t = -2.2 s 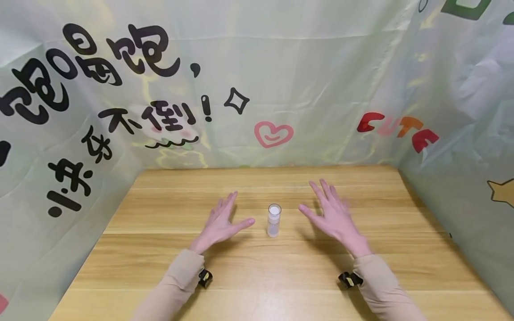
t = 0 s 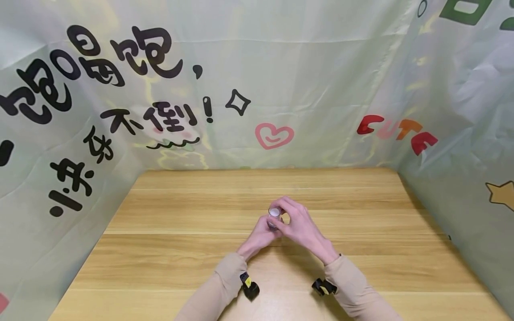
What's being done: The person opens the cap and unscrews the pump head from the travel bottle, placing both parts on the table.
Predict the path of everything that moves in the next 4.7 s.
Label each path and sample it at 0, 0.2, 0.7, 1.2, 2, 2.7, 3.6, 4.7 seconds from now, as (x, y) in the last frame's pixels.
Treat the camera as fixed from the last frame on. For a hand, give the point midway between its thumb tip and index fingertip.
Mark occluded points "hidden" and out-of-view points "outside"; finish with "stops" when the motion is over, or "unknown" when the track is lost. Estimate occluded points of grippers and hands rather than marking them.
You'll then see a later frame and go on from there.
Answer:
clear plastic cap: (275, 213) (275, 213) (276, 208) (287, 197) (311, 188) (335, 190) (341, 206) hidden
right hand: (273, 217) (274, 217) (276, 211) (286, 200) (310, 189) (336, 191) (343, 204) (318, 204)

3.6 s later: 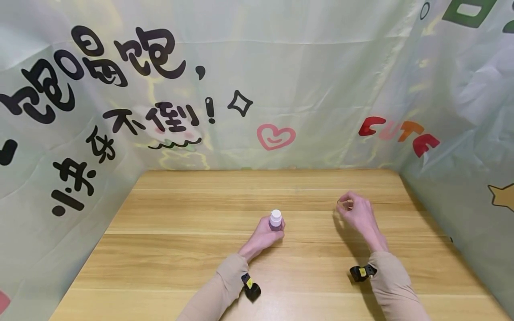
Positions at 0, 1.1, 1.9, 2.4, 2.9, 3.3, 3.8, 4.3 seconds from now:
right hand: (344, 205) (320, 205) (285, 213) (278, 219) stops

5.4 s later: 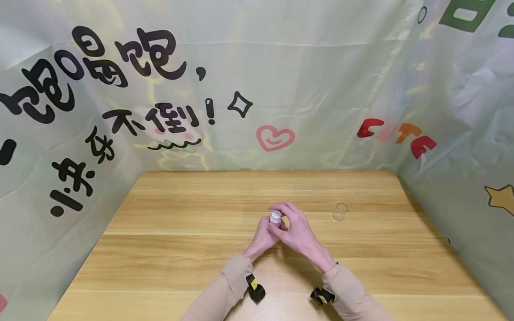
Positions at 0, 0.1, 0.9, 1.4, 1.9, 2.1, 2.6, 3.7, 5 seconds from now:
white pump head: (275, 217) (276, 217) (276, 216) (276, 217) (276, 218) (276, 216) (276, 218) (279, 212) (296, 207)
right hand: (274, 219) (275, 220) (275, 220) (274, 220) (275, 221) (274, 219) (275, 220) (278, 214) (297, 203)

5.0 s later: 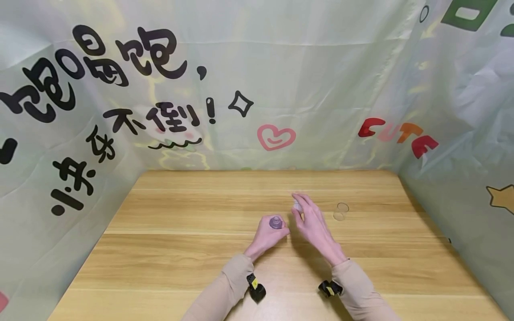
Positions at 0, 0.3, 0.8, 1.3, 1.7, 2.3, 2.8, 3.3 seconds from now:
right hand: (298, 203) (302, 206) (309, 210) (308, 214) (308, 216) (308, 218) (305, 213) (304, 213)

